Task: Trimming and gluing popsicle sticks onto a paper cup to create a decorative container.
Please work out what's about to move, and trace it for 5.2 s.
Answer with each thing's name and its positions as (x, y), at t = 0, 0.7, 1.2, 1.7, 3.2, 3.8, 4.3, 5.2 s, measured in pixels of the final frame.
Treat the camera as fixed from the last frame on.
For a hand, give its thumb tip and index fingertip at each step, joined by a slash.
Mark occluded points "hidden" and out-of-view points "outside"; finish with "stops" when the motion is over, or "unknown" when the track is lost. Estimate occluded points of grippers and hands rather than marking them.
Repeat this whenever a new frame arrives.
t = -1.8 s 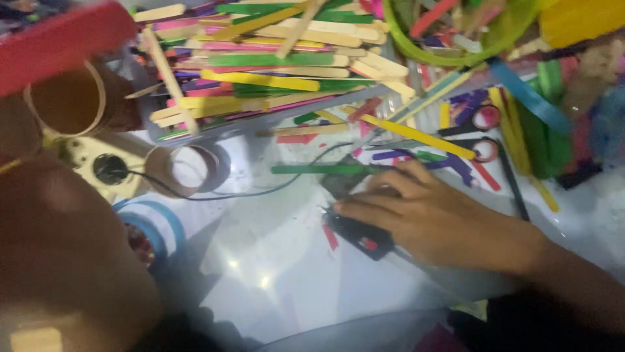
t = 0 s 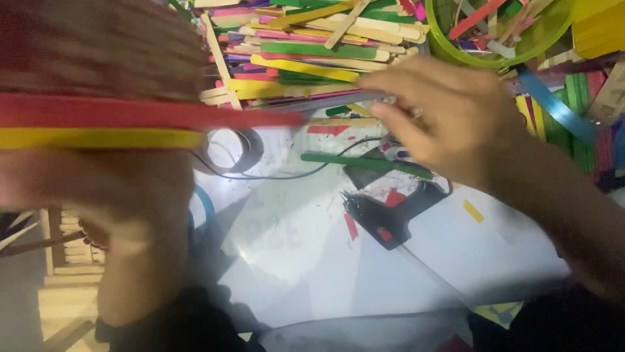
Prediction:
red paper cup covered with red and yellow sticks: (103, 64) (202, 48) (200, 45) (200, 64) (377, 104) (373, 106) (372, 107) (365, 106)
yellow popsicle stick: (305, 67) (305, 67) hidden hidden (414, 126) (394, 126) (391, 126) (388, 133)
left hand: (146, 40)/outside (131, 95)/outside (134, 102)/outside (118, 148)/outside (377, 140)/(386, 115) (370, 136)/(374, 118) (369, 134)/(373, 123) (368, 132)/(369, 121)
right hand: (377, 109)/(365, 93) (331, 56)/(360, 69) (337, 54)/(344, 43) (334, 109)/(336, 104) (423, 137)/(434, 121) (410, 133)/(415, 124) (405, 134)/(412, 126) (404, 131)/(403, 130)

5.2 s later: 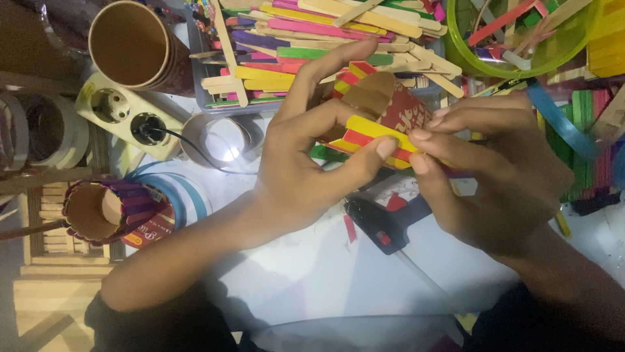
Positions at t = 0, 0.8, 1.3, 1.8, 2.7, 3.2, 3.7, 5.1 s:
red paper cup covered with red and yellow sticks: (384, 112) (388, 112) (389, 107) (387, 105) (403, 109) (415, 100) (424, 87) (404, 103)
yellow popsicle stick: (408, 143) (418, 139) (408, 133) (407, 133) (426, 142) (437, 132) (451, 117) (424, 135)
left hand: (389, 141)/(388, 128) (387, 135)/(389, 126) (376, 134)/(368, 130) (371, 135)/(365, 128) (392, 143)/(384, 148) (361, 122)/(367, 93) (248, 95)/(278, 136) (389, 153)/(388, 136)
right hand: (420, 141)/(421, 140) (431, 139)/(433, 135) (443, 137)/(439, 128) (443, 132)/(442, 120) (427, 145)/(446, 130) (449, 128)/(458, 130) (472, 113)/(476, 114) (439, 131)/(439, 138)

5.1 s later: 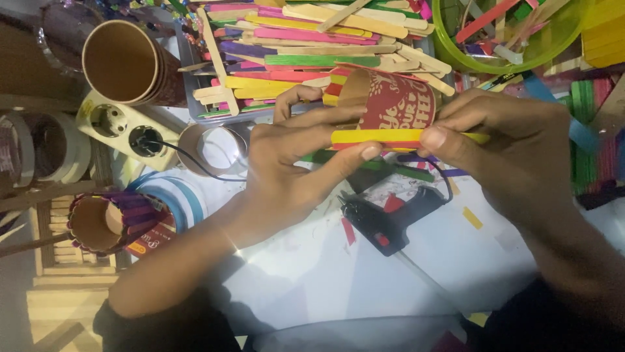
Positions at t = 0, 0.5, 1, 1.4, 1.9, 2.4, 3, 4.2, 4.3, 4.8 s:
red paper cup covered with red and yellow sticks: (389, 106) (387, 109) (396, 107) (409, 90) (400, 112) (373, 114) (371, 120) (335, 81) (338, 87) (338, 67)
yellow popsicle stick: (410, 136) (407, 139) (418, 135) (435, 118) (415, 144) (397, 136) (403, 134) (369, 59) (368, 78) (386, 70)
left hand: (374, 156)/(372, 139) (373, 153)/(375, 131) (365, 150)/(377, 124) (181, 73)/(207, 82) (376, 164)/(375, 131) (367, 146)/(353, 148) (374, 148)/(387, 133) (282, 76)/(326, 79) (280, 71)/(327, 70) (285, 84)/(320, 77)
right hand: (426, 132)/(427, 138) (422, 136)/(432, 136) (425, 134)/(444, 130) (454, 118)/(463, 119) (420, 145)/(442, 137) (430, 136)/(433, 130) (452, 128)/(446, 130) (521, 152)/(509, 135) (501, 140)/(499, 132) (565, 183)/(575, 174)

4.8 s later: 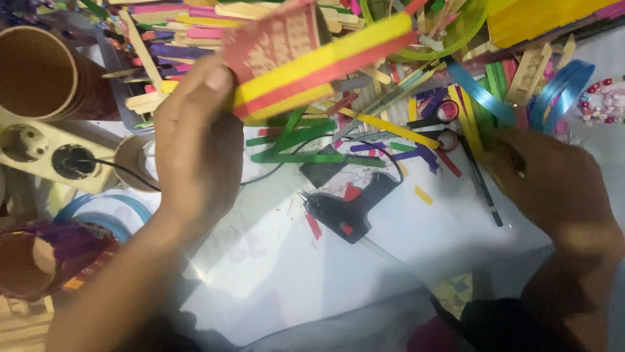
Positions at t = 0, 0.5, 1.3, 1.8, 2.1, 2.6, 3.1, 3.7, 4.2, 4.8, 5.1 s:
red paper cup covered with red and yellow sticks: (276, 59) (273, 63) (23, 51) (7, 69) (46, 65) (96, 75) (222, 65) (318, 122) (324, 136) stops
yellow popsicle stick: (322, 58) (303, 64) outside (24, 57) (46, 59) (155, 62) (255, 65) (359, 138) (366, 161) (368, 171) (364, 163)
black scissors with red handle rings: (415, 127) (415, 127) (415, 127) (415, 127) (415, 127) (457, 188) (535, 156) (384, 165) (376, 170) stops
thin yellow popsicle stick: (389, 127) (389, 127) (389, 127) (389, 127) (389, 127) (434, 164) (414, 138) stops
left hand: (223, 79)/(260, 70) (279, 111)/(274, 66) outside outside outside (2, 97)/(80, 6) (233, 120)/(213, 64) (334, 173)/(330, 131) (345, 174)/(343, 142) (344, 181)/(340, 162) (340, 174)/(338, 151)
right hand: (493, 153)/(499, 144) (459, 192)/(458, 189) (425, 101)/(420, 84) (469, 147)/(456, 125) (456, 161)/(434, 116) (492, 209)/(451, 154) (503, 230)/(503, 133) (379, 210)/(409, 146) (375, 201)/(401, 146) (383, 188)/(397, 149) (369, 191)/(393, 145)

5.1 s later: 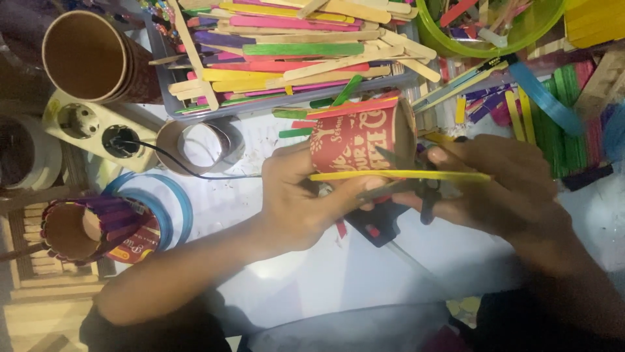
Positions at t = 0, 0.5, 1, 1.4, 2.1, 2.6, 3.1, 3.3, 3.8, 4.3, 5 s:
red paper cup covered with red and yellow sticks: (359, 144) (365, 151) (356, 136) (363, 141) (361, 146) (359, 147) (361, 136) (352, 131) (346, 128) (364, 163) (379, 163)
yellow popsicle stick: (400, 174) (403, 183) (390, 154) (399, 169) (397, 175) (399, 176) (350, 161) (337, 157) (338, 144) (358, 171) (379, 171)
black scissors with red handle rings: (412, 178) (416, 183) (412, 169) (412, 173) (408, 172) (413, 175) (457, 169) (467, 132) (465, 131) (461, 122) (461, 122)
left hand: (372, 183)/(373, 157) (380, 193)/(379, 165) (370, 173)/(372, 139) (381, 183)/(382, 155) (377, 186)/(374, 153) (379, 178)/(374, 175) (376, 169)/(380, 160) (370, 159)/(373, 144) (362, 148)/(370, 134) (370, 192)/(358, 171) (380, 176)/(390, 171)
right hand: (400, 198)/(434, 154) (399, 200)/(438, 161) (409, 196)/(438, 149) (398, 199)/(433, 149) (405, 187)/(431, 161) (400, 188)/(430, 155) (421, 179)/(463, 135) (452, 178)/(473, 110) (481, 189)/(479, 118) (424, 198)/(422, 154) (415, 193)/(415, 193)

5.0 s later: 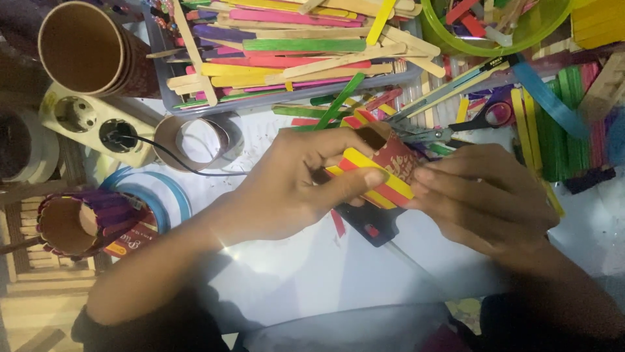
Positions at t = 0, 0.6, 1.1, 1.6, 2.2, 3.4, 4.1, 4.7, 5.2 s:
red paper cup covered with red and yellow sticks: (379, 164) (390, 150) (373, 124) (359, 87) (353, 110) (379, 153) (379, 158) (387, 162) (384, 162)
yellow popsicle stick: (379, 172) (387, 154) (363, 135) (342, 115) (335, 131) (357, 164) (358, 172) (365, 173) (361, 169)
light blue and cream utility knife: (452, 87) (452, 87) (452, 87) (451, 87) (504, 129) (456, 180) (450, 184) (446, 177) (445, 179)
left hand: (380, 178)/(390, 173) (383, 170)/(374, 153) (379, 166)/(384, 122) (358, 133)/(365, 102) (346, 143)/(356, 112) (377, 187)/(392, 159) (376, 194)/(396, 160) (380, 187)/(399, 172) (377, 181)/(396, 164)
right hand: (415, 195)/(415, 195) (410, 192)/(446, 165) (479, 136)/(481, 113) (468, 105)/(452, 71) (505, 159)/(496, 154) (451, 196)/(448, 187) (463, 196)/(443, 199) (450, 187)/(441, 178) (453, 189)/(429, 168)

